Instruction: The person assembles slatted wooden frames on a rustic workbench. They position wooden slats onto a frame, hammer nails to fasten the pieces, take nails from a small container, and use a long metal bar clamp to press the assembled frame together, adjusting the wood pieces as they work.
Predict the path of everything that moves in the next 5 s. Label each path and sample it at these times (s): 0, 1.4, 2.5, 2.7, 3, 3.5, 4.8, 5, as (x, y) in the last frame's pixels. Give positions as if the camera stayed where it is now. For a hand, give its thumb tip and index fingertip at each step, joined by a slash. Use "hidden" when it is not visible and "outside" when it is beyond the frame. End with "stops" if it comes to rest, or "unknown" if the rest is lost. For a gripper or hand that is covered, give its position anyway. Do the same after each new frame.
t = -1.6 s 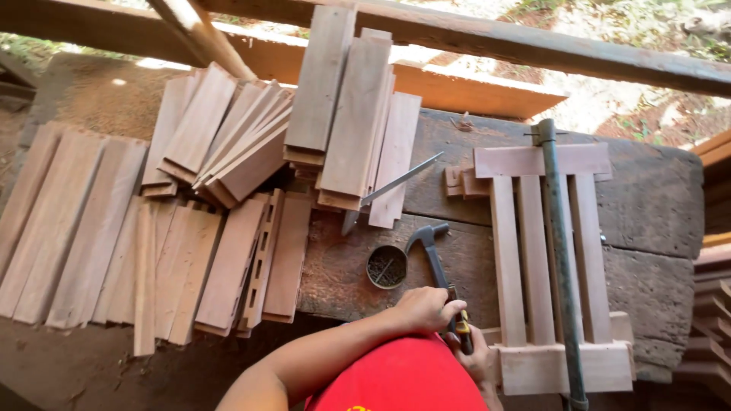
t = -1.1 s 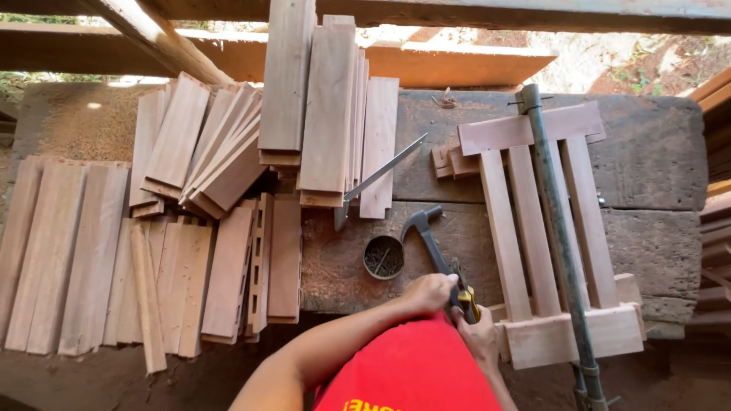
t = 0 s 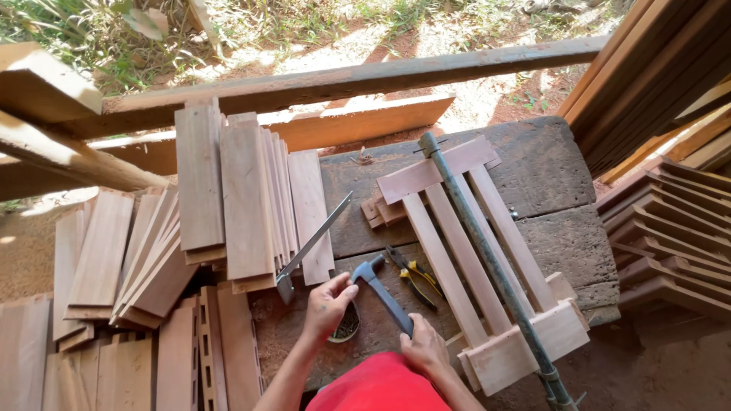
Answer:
claw hammer with dark handle: (386, 298) (475, 304) (472, 291) (474, 267) (477, 257) (470, 221) (473, 208) (458, 200)
left hand: (351, 286)/(351, 276) (438, 178)/(439, 177) (438, 181)/(439, 181) (438, 183)/(439, 182) (437, 182)/(438, 182) (436, 188)/(438, 185) (416, 164)/(408, 185) (416, 164)/(409, 184)
right hand: (405, 335)/(413, 316) (468, 355)/(477, 337) (462, 338)/(477, 320) (464, 311)/(478, 295) (467, 302)/(479, 286) (465, 258)/(470, 252) (468, 247)/(472, 246) (460, 235)/(462, 236)

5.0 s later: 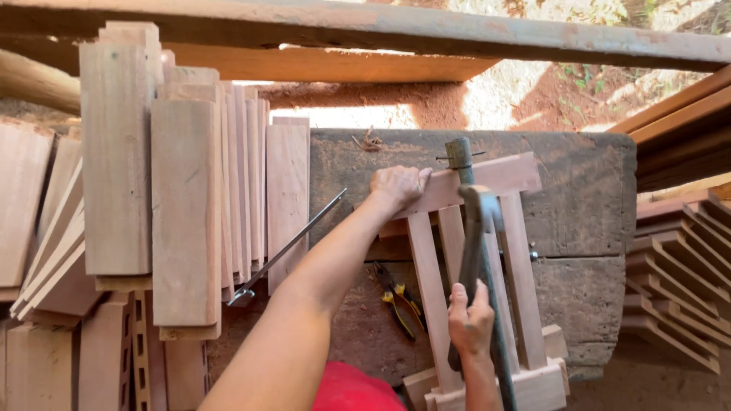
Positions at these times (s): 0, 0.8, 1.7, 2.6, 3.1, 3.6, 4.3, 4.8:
claw hammer with dark handle: (472, 253) (457, 250) (465, 254) (365, 384) (335, 409) stops
yellow and black pliers: (397, 298) (397, 298) (397, 298) (397, 298) (397, 298) (397, 298) (390, 377) (374, 384)
left hand: (429, 169)/(412, 186) (430, 166)/(415, 183) (429, 165)/(414, 180) (306, 344)/(305, 339) (315, 330)/(315, 321) (313, 340)/(312, 338) (332, 347)/(336, 336) (350, 375)/(354, 376)
right hand: (459, 284)/(462, 281) (455, 280)/(456, 282) (460, 283)/(460, 284) (392, 368)/(406, 345) (385, 338)/(396, 322) (390, 328)/(411, 299) (381, 403)/(375, 377) outside/(359, 387)

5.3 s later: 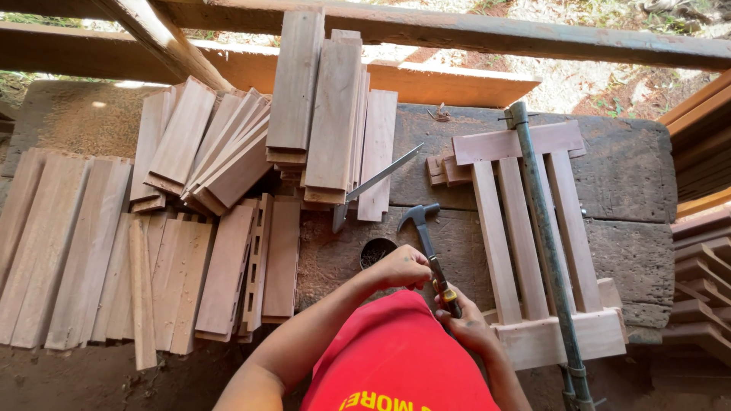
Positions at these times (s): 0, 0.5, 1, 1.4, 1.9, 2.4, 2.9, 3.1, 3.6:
yellow and black pliers: (447, 293) (464, 288) (473, 297) (484, 305) (483, 313) (450, 287) (438, 289) (431, 296) (430, 286)
left hand: (429, 276)/(429, 283) (457, 275)/(457, 267) (463, 289)/(467, 278) (471, 321)/(478, 312) (462, 329)/(477, 320) (457, 298)/(459, 272) (446, 277)/(445, 266) (440, 286)/(428, 280) (426, 269)/(412, 287)
right hand: (437, 310)/(437, 289) (445, 296)/(451, 275) (447, 306)/(461, 276) (443, 311)/(483, 279) (450, 318)/(489, 287) (439, 299)/(453, 271) (434, 298)/(439, 280) (428, 307)/(435, 296) (430, 296)/(446, 292)

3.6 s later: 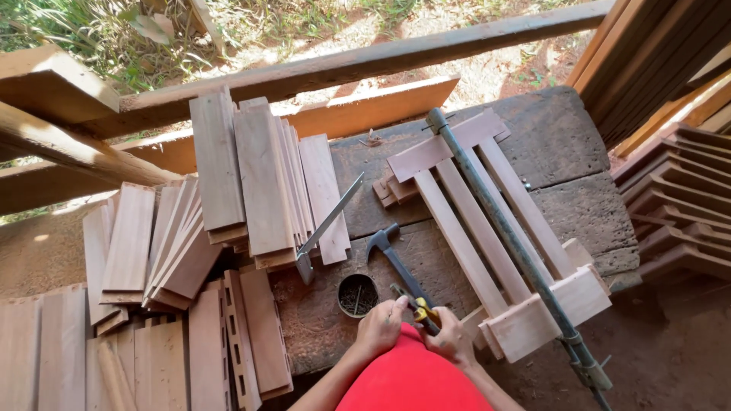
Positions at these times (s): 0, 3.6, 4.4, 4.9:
claw hammer with dark handle: (403, 272) (508, 240) (490, 182) (502, 178)
yellow and black pliers: (418, 311) (434, 247) stops
left hand: (402, 300)/(396, 320) (468, 151)/(475, 156) (469, 162)/(478, 156) (467, 156)/(475, 157)
right hand: (418, 323)/(433, 314) (491, 304)/(508, 292) (489, 246)/(487, 250) (499, 242)/(494, 254)

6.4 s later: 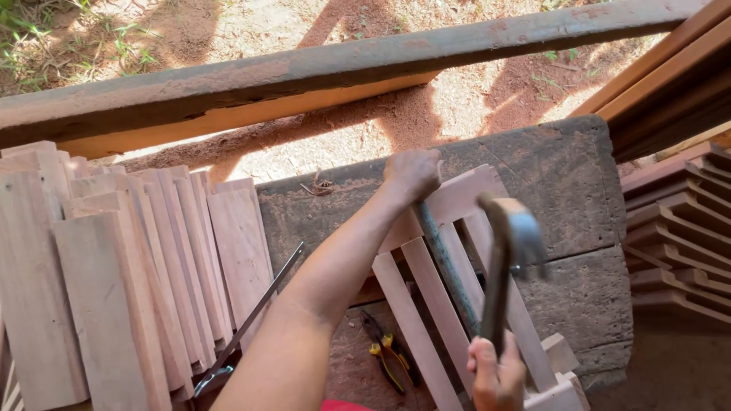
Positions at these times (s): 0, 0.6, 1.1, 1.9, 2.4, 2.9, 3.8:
claw hammer with dark handle: (498, 285) (464, 287) (469, 290) (456, 294) outside outside outside
yellow and black pliers: (386, 348) (386, 348) (386, 348) (386, 348) (386, 348) (386, 348) outside
left hand: (439, 162)/(432, 168) (437, 161)/(432, 165) (435, 162)/(432, 165) (431, 160)/(434, 159) (301, 400)/(299, 389) (304, 401)/(301, 394) (301, 406)/(303, 391)
right hand: (482, 334)/(475, 335) (464, 325)/(459, 337) (466, 331)/(462, 342) (450, 321)/(445, 335) (414, 402)/(416, 392) (371, 389)/(377, 369) outside

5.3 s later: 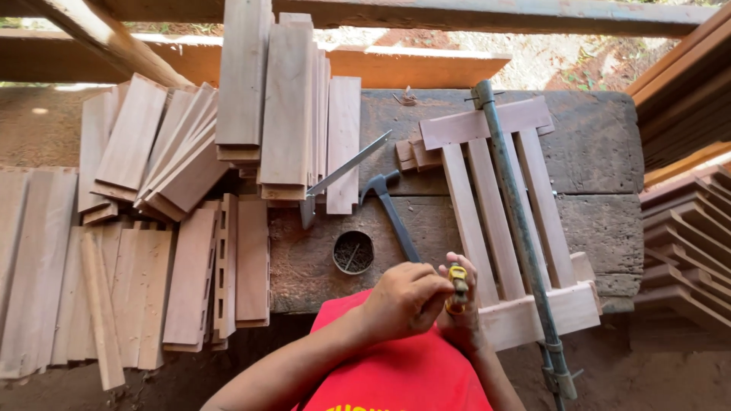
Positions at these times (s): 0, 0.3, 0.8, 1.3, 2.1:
yellow and black pliers: (458, 285) (470, 298) (467, 305) (467, 300) (428, 281)
left hand: (445, 300)/(449, 290) (450, 313)/(459, 303) (454, 328)/(457, 312) (450, 316)/(459, 283) (419, 261)/(403, 260)
right hand: (436, 293)/(452, 264) (434, 298)/(476, 268) (447, 305)/(474, 275) (438, 304)/(459, 276) (418, 289)/(424, 274)

